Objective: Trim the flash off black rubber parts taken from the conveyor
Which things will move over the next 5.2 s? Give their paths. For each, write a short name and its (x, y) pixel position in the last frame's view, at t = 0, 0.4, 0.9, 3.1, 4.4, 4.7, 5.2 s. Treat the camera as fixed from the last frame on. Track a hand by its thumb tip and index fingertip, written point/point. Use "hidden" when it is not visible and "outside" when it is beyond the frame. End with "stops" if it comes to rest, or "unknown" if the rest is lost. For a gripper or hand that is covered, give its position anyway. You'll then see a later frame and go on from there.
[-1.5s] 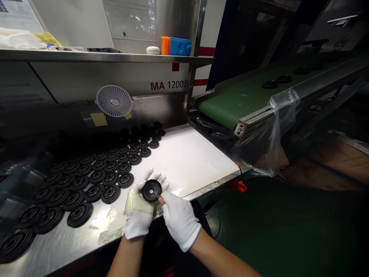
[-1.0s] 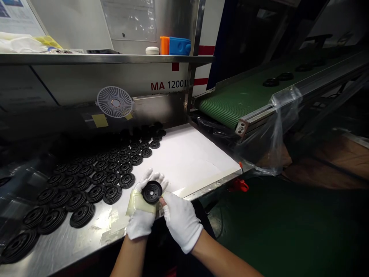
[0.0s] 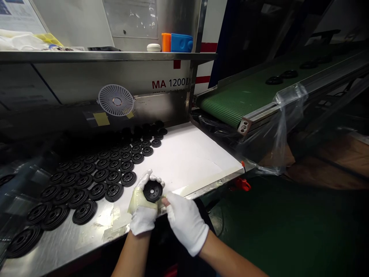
black round rubber part: (153, 191) (155, 190) (154, 191) (155, 207) (152, 207) stops
slim utility knife: (163, 198) (161, 200) (159, 202) hidden (184, 198) stops
left hand: (154, 179)/(150, 172) (152, 180)/(147, 170) (153, 182)/(147, 170) (144, 191)/(161, 185) (144, 191)/(164, 209) (143, 194)/(163, 210) (143, 195)/(162, 216)

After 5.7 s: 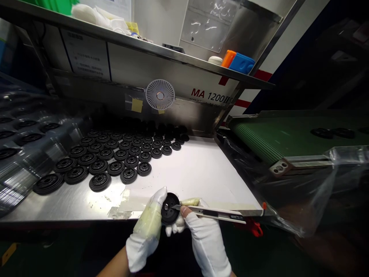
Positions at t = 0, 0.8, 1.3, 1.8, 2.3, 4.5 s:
black round rubber part: (170, 209) (170, 204) (170, 204) (170, 205) (173, 212) (185, 151)
black round rubber part: (322, 132) (322, 132) (322, 132) (322, 132) (322, 132) (297, 142)
slim utility knife: (210, 213) (216, 208) (213, 215) (213, 217) (218, 211) hidden
left hand: (165, 188)/(178, 218) (173, 198)/(180, 198) (177, 209)/(172, 198) (179, 210)/(173, 201) (179, 218)/(179, 204) unknown
right hand: (182, 203)/(183, 220) (194, 201)/(195, 206) (193, 205)/(197, 207) (192, 207)/(195, 212) (199, 205)/(202, 220) (280, 140)/(276, 141)

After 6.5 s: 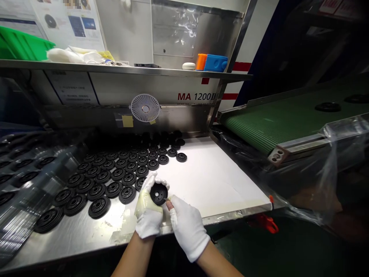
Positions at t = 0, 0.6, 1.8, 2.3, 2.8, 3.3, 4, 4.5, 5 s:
black round rubber part: (159, 194) (159, 193) (163, 197) (165, 196) (167, 196) (165, 197) (164, 201) (166, 200) (162, 199)
slim utility knife: (167, 200) (165, 203) (173, 202) (174, 202) (175, 203) (172, 204) (175, 203) (173, 207) (171, 208)
left hand: (156, 180)/(155, 174) (157, 178)/(156, 174) (161, 183)/(162, 177) (163, 184)/(165, 175) (164, 184)/(166, 174) (163, 185)/(166, 174) (163, 185)/(165, 181) (165, 189)/(169, 178) (165, 188)/(163, 177)
right hand: (170, 202)/(169, 207) (169, 204)/(168, 210) (174, 205)/(173, 210) (177, 205)/(175, 210) (177, 205)/(177, 211) (175, 207)/(175, 213) (178, 206)/(175, 209) (176, 207)/(175, 218) (174, 209)/(174, 218)

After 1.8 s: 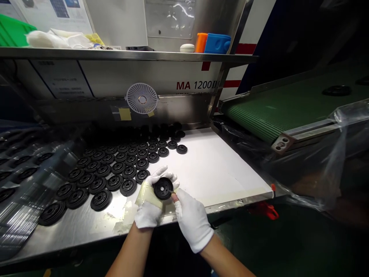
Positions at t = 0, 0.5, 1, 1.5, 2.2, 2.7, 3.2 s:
right hand: (175, 196)/(174, 201) (177, 196)/(176, 201) (178, 196)/(177, 202) (176, 198)/(176, 204) (179, 197)/(176, 199) (176, 198)/(176, 209) (175, 200)/(175, 209)

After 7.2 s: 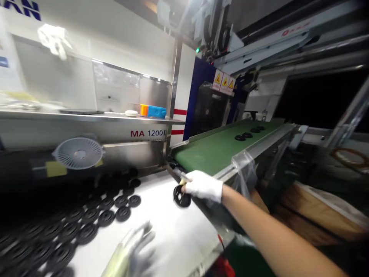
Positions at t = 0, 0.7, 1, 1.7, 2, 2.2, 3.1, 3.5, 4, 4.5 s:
black round rubber part: (182, 195) hidden hidden outside outside outside outside outside outside outside
slim utility knife: (186, 178) outside outside outside outside outside outside outside outside outside
left hand: (140, 242)/(148, 230) outside unknown
right hand: (184, 187)/(187, 189) outside outside outside outside outside outside outside outside outside

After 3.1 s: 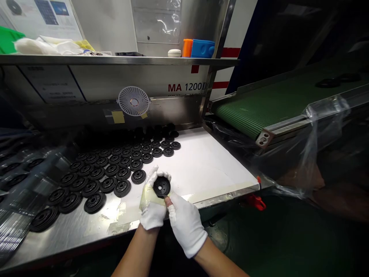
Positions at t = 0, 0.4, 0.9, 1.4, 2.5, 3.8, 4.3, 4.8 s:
black round rubber part: (161, 187) (163, 187) (164, 187) (165, 188) (166, 189) (179, 200) (166, 209) (165, 217)
slim utility knife: (167, 198) (172, 194) (173, 194) (174, 196) (172, 201) hidden (215, 203) (196, 191)
left hand: (158, 175)/(156, 168) (163, 174)/(160, 171) (164, 173)/(162, 168) (163, 173)/(164, 169) (165, 174)/(165, 170) (173, 189)/(184, 182) (162, 192)/(176, 192) (163, 193)/(177, 205)
right hand: (170, 198)/(169, 205) (173, 197)/(172, 202) (175, 196)/(174, 201) (176, 198)/(174, 203) (176, 202)/(176, 211) unknown

